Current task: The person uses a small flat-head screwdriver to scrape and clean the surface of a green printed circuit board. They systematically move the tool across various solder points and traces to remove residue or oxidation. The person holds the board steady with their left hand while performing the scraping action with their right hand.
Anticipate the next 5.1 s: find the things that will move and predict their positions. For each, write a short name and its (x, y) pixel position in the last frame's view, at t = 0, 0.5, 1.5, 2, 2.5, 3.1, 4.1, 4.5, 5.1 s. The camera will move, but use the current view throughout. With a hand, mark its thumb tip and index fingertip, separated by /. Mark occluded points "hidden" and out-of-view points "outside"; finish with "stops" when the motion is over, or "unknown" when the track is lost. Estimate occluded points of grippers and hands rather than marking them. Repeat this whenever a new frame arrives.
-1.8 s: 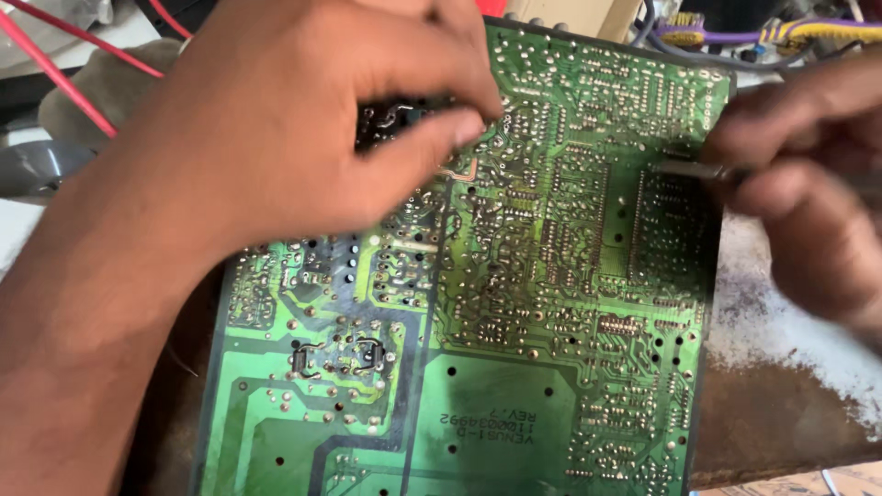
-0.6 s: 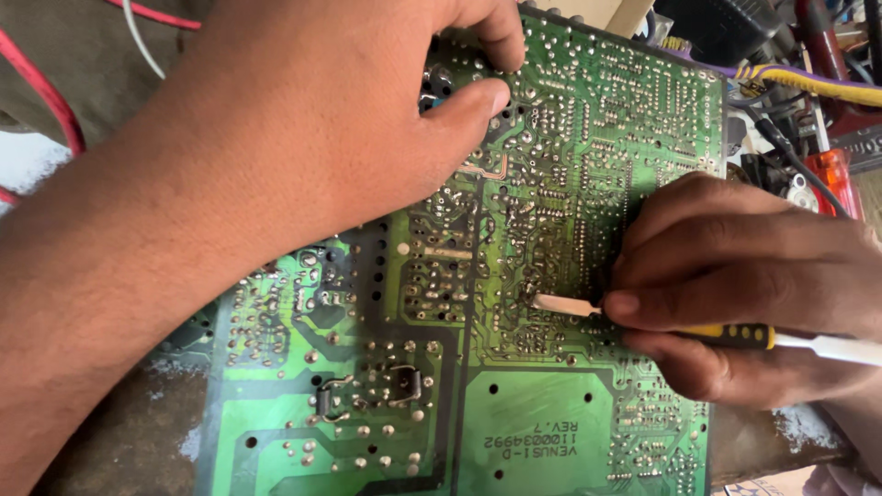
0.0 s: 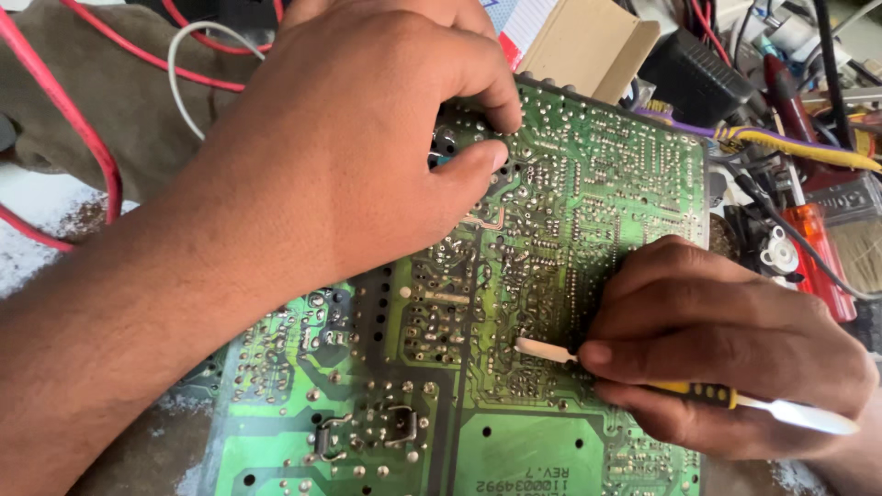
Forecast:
yellow and black flat-tipped scraper tool: (659, 382) (690, 350) (654, 362) (675, 352) (794, 317) (789, 323) (783, 238) (626, 209) (578, 210)
large green printed circuit board: (496, 324) (502, 312) (500, 310) (502, 317) (528, 287) (534, 287) (566, 323) (566, 323) (536, 296)
left hand: (495, 146)/(496, 115) (492, 141)/(490, 119) (494, 139)/(494, 115) (497, 143)/(498, 118) (469, 332)/(437, 322) (515, 351)/(494, 324) (746, 116)/(606, 86) outside/(859, 456) (500, 112)/(559, 117)
right hand: (600, 402)/(602, 353) (649, 368)/(641, 328) (591, 386)/(585, 338) (630, 385)/(617, 334) (760, 338)/(736, 314) (742, 332)/(724, 320) (763, 278)/(701, 219) (632, 223)/(716, 26) (558, 262)/outside

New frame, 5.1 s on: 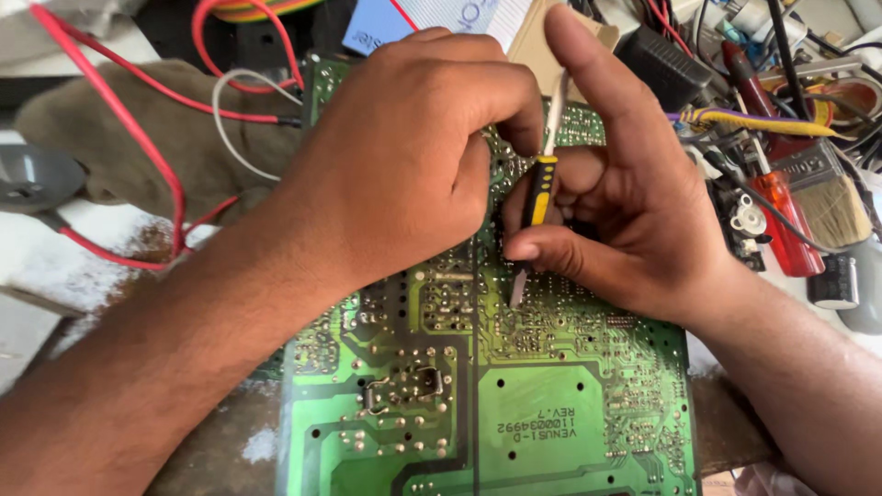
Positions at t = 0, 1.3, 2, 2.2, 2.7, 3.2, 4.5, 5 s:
yellow and black flat-tipped scraper tool: (535, 211) (501, 205) (499, 207) (513, 199) (506, 206) (494, 215) (490, 232) (487, 245)
large green printed circuit board: (499, 282) (474, 281) (476, 283) (473, 282) (476, 284) (479, 288) stops
left hand: (460, 136)/(507, 137) (463, 164)/(478, 122) (455, 170)/(471, 136) (450, 176)/(468, 138) (448, 173)/(466, 151) (456, 177)/(458, 142) (460, 197)/(475, 126) (476, 186)/(472, 127)
right hand: (522, 255)/(576, 34) (489, 242)/(492, 175) (496, 234)/(484, 166) (502, 230)/(502, 156) (495, 239)/(492, 171) (486, 257)/(469, 178) (489, 281)/(461, 192) (500, 283)/(468, 197)

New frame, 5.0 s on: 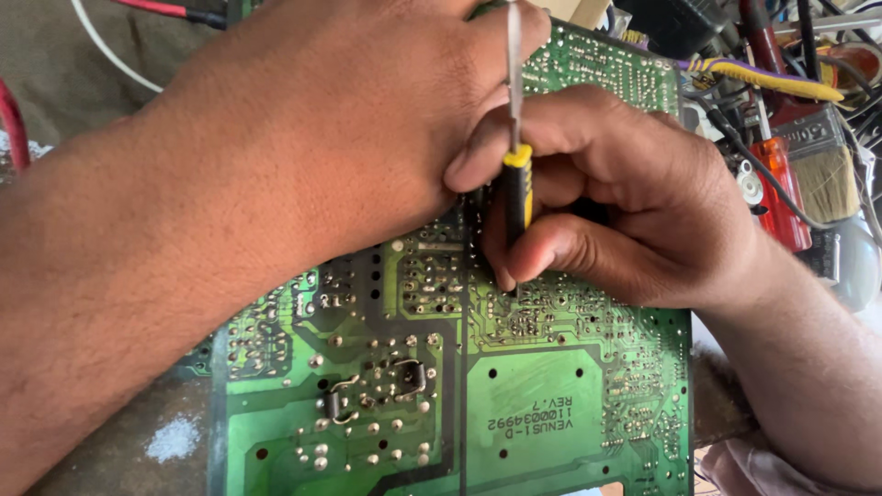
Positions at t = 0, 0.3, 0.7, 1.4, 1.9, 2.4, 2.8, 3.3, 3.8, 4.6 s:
yellow and black flat-tipped scraper tool: (517, 207) (762, 98) (739, 226) (681, 251) (675, 247) (662, 255) (677, 251) (672, 259) (645, 255) (686, 274)
large green printed circuit board: (492, 263) (488, 259) (513, 249) (506, 256) (498, 261) (499, 262) (499, 261) stops
left hand: (490, 130)/(489, 52) (505, 102)/(522, 43) (515, 102)/(544, 33) (514, 113)/(538, 47) (509, 93)/(525, 51) (514, 95)/(517, 57) (512, 107)/(514, 61) (516, 101)/(519, 56) (514, 93)/(512, 50) (521, 98)/(527, 48)
right hand: (530, 258)/(494, 140) (772, 162)/(723, 107) (690, 267)/(678, 246) (633, 288)/(636, 262) (624, 288)/(627, 260) (629, 297)/(623, 260) (637, 288)/(629, 257) (620, 289)/(619, 260) (616, 294)/(612, 250) (619, 298)/(623, 268)

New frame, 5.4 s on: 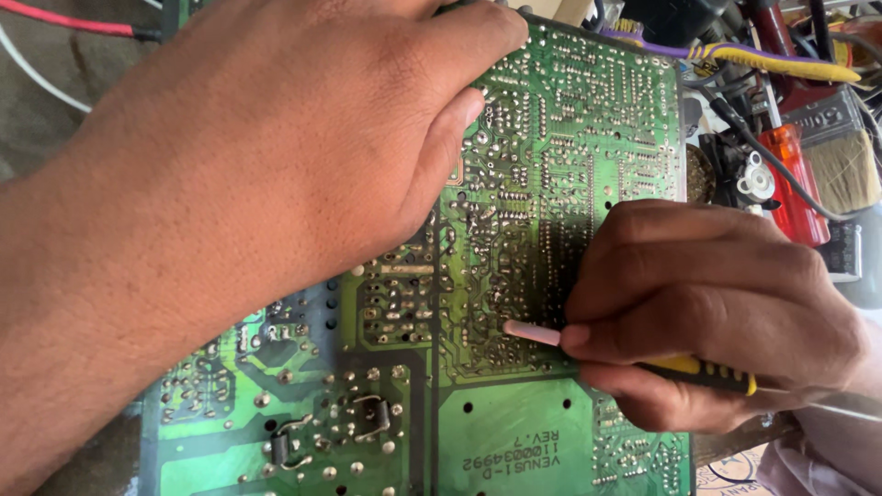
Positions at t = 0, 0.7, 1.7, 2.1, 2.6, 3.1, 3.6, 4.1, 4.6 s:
yellow and black flat-tipped scraper tool: (668, 364) (854, 255) (821, 327) (468, 332) (431, 326) (421, 328) (433, 326) (444, 333) (456, 333)
large green printed circuit board: (466, 287) (484, 280) (582, 300) (513, 312) (535, 315) (535, 317) (513, 315) (519, 317) (508, 319)
left hand: (481, 115)/(485, 49) (475, 167)/(460, 149) (812, 351)/(857, 274) (509, 391)/(537, 338) (469, 391)/(483, 336) (425, 393)/(461, 340) (446, 374)/(451, 338) (454, 376)/(458, 361) (459, 377)/(465, 359)
right hand: (568, 369)/(591, 342) (856, 233)/(813, 200) (747, 282)/(760, 212) (658, 170)/(689, 127) (683, 171)/(667, 125) (674, 177)/(665, 137) (660, 178)/(645, 171) (667, 173)/(651, 168) (652, 180)/(643, 174)

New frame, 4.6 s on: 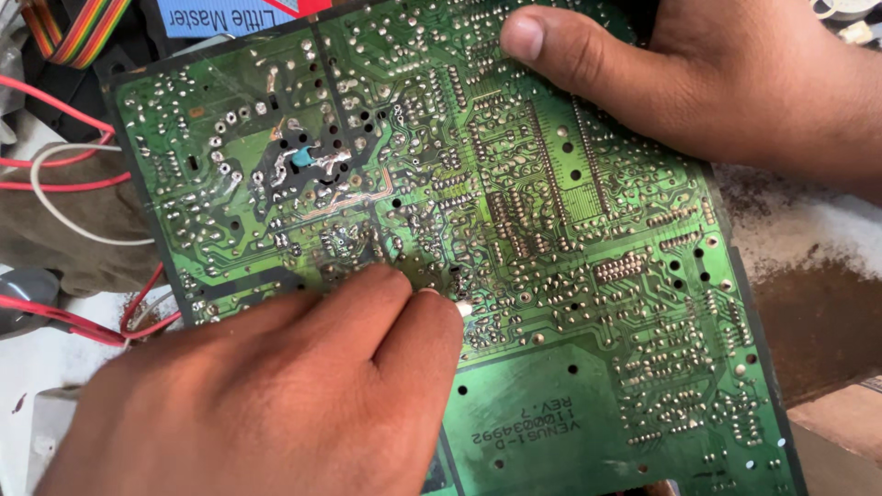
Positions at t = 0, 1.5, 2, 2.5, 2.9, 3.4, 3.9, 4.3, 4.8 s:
yellow and black flat-tipped scraper tool: (356, 343) (380, 389) (380, 356) (381, 328) (363, 346) (372, 354) (378, 340) (343, 335) (398, 372)
large green printed circuit board: (449, 282) hidden hidden hidden (439, 292) (433, 296) stops
left hand: (379, 378)/(366, 366) (435, 332)/(410, 347) (418, 340)/(399, 346) (427, 343)/(403, 316) (395, 373)/(423, 317) (414, 383)/(420, 337) (436, 358)/(417, 310) (402, 356)/(402, 309) (411, 368)/(399, 350)

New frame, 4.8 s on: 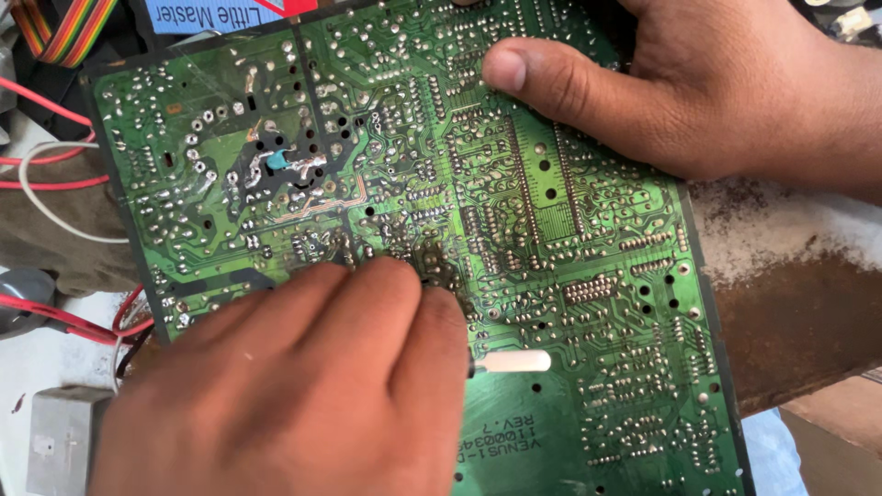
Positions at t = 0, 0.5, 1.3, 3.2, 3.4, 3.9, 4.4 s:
yellow and black flat-tipped scraper tool: (386, 372) (396, 342) hidden (420, 382) (425, 379) (470, 364) (465, 340)
large green printed circuit board: (422, 295) (421, 297) hidden hidden (297, 326) (336, 307) (312, 314)
left hand: (400, 369)/(388, 350) (418, 337)/(396, 352) (160, 382)/(164, 276) unknown

